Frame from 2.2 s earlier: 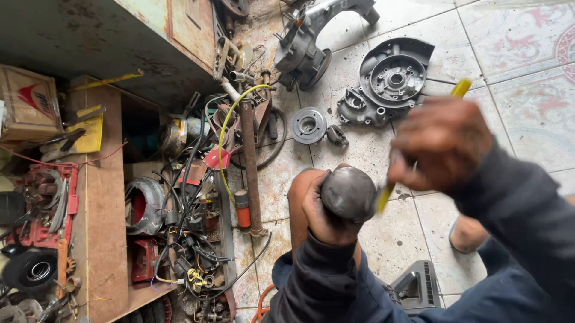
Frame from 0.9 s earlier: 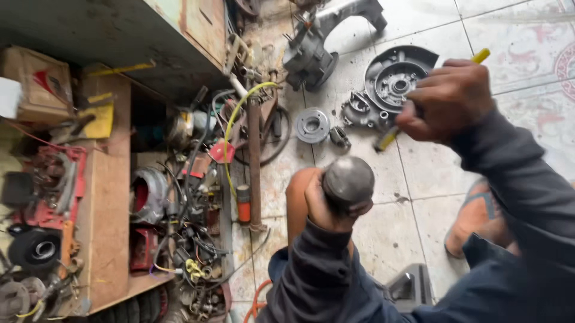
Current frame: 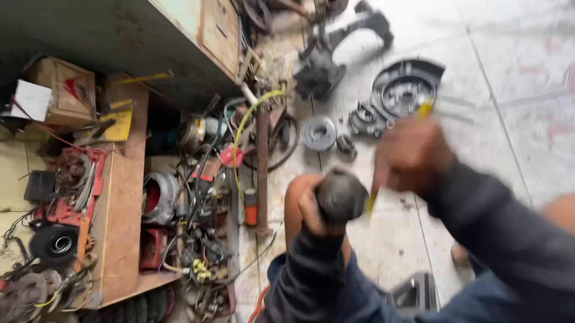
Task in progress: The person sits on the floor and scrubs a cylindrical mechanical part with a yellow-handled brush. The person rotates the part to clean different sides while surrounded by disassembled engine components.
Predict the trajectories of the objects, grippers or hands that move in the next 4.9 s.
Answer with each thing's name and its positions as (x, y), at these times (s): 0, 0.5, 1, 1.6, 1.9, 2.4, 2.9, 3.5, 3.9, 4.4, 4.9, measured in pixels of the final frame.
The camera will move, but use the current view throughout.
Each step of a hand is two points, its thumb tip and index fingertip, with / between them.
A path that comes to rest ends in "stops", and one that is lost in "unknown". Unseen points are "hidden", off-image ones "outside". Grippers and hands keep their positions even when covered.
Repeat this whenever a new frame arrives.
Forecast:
dark metal piston: (341, 196) (350, 197) (352, 197) (350, 203) (347, 203) (347, 207) (355, 209) (343, 205) (336, 203) (341, 211) (341, 209)
yellow-handled wire brush: (398, 158) (400, 158) (407, 150) (428, 123) (414, 156) (421, 151) (439, 120) (405, 182) (416, 128) (398, 136) (397, 149)
left hand: (316, 180)/(336, 167) (328, 177)/(344, 172) (339, 176)/(344, 171) (323, 181)/(338, 173) (323, 182)/(337, 175) (324, 184)/(347, 185) (334, 187)/(354, 188) (325, 186)/(331, 175) (327, 199)/(337, 199) (333, 186)/(349, 190) (343, 197)/(353, 203)
right hand: (378, 155)/(392, 170) (370, 161)/(389, 170) (375, 157)/(393, 152) (393, 130)/(399, 136) (372, 160)/(388, 172) (398, 148)/(389, 170) (396, 126)/(414, 137) (374, 195)/(392, 198) (376, 135)/(396, 140) (365, 145)/(390, 148) (365, 154)/(389, 154)

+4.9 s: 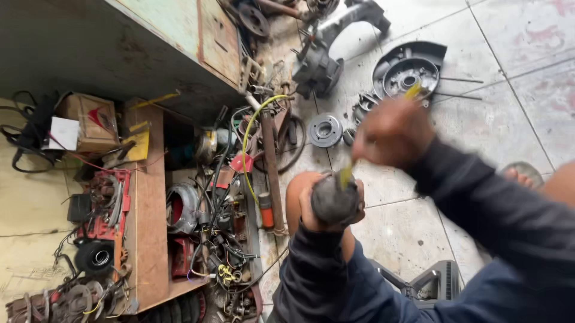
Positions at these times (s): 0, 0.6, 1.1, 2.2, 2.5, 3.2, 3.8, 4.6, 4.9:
dark metal piston: (334, 200) (324, 200) (322, 189) (326, 179) (328, 176) (325, 184) stops
yellow-handled wire brush: (379, 136) (388, 132) (400, 107) (371, 147) (375, 133) (369, 149) (398, 95) (385, 123) (377, 127)
left hand: (335, 188)/(345, 193) (328, 169)/(352, 193) (305, 176)/(338, 176) (309, 171)/(335, 175) (304, 167)/(332, 166) (305, 179)/(332, 174) (309, 185)/(344, 178) (311, 181)/(344, 181) (307, 179)/(341, 174)
right hand: (348, 144)/(373, 142) (355, 144)/(376, 140) (367, 113)/(386, 117) (341, 155)/(365, 160) (348, 134)/(366, 139) (334, 169)/(366, 161) (369, 102)/(386, 109) (359, 125)/(363, 140) (356, 133)/(377, 142)

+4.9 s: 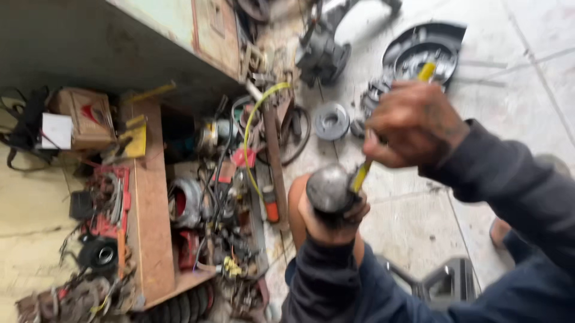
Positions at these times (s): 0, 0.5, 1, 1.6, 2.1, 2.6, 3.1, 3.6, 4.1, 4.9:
yellow-handled wire brush: (393, 127) (394, 118) (383, 135) (390, 129) (377, 146) (392, 120) (376, 153) (393, 105) (374, 152) (381, 143)
left hand: (313, 184)/(351, 179) (316, 187)/(344, 175) (322, 179)/(344, 169) (319, 179)/(353, 192) (311, 168)/(350, 188) (319, 184)/(364, 190) (317, 183)/(355, 179) (319, 173)/(357, 180) (318, 183)/(349, 180) (311, 179)/(335, 187)
right hand: (369, 135)/(392, 145) (372, 125)/(387, 135) (350, 147)/(383, 153) (354, 149)/(384, 141) (350, 159)/(376, 155) (364, 130)/(382, 139) (346, 166)/(377, 165) (370, 119)/(391, 122) (346, 178)/(374, 163) (347, 160)/(375, 152)

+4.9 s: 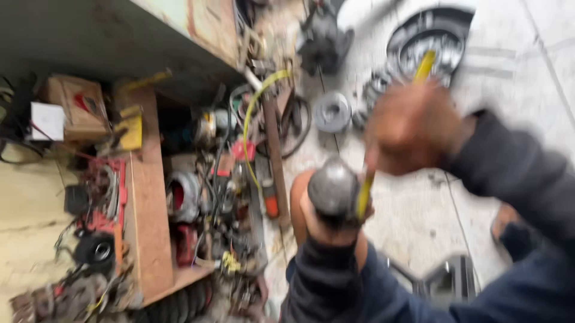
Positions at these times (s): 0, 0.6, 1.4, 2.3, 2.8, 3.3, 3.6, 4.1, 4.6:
dark metal piston: (334, 192) (332, 189) (343, 197) (347, 200) (368, 206) (354, 208) (356, 206) (384, 165) (461, 88)
yellow-handled wire brush: (394, 135) (449, 75) (408, 110) (451, 100) (425, 159) (399, 150) (405, 136) (467, 104) outside
left hand: (315, 172)/(341, 181) (317, 184)/(348, 169) (324, 188)/(361, 176) (334, 166)/(371, 180) (358, 179)/(391, 202) (347, 189)/(379, 206) (339, 187)/(385, 203) (366, 136)/(411, 163) (450, 63)/(486, 87)
right hand: (357, 154)/(387, 145) (431, 56)/(438, 87) (385, 118)/(411, 126) (432, 95)/(458, 119) (408, 159)/(435, 171) (371, 158)/(392, 162) (379, 151)/(399, 145) (434, 100)/(446, 116) outside

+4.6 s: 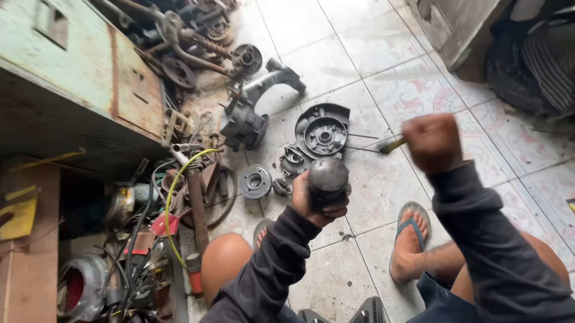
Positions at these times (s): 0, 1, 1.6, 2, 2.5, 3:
dark metal piston: (328, 183) (318, 181) (299, 178) (298, 179) (303, 184) (303, 185)
yellow-handled wire brush: (415, 137) (350, 149) (348, 144) (335, 160) (338, 152) (331, 156)
left hand: (319, 166)/(341, 183) (311, 165)/(322, 181) (291, 159)/(307, 175) (289, 163)/(303, 180) (296, 166)/(310, 184) (295, 170)/(309, 179)
right hand: (408, 125)/(408, 140) (330, 142)/(348, 157) (330, 139)/(347, 155) (313, 157)/(333, 170) (315, 150)/(338, 161) (316, 156)/(331, 164)

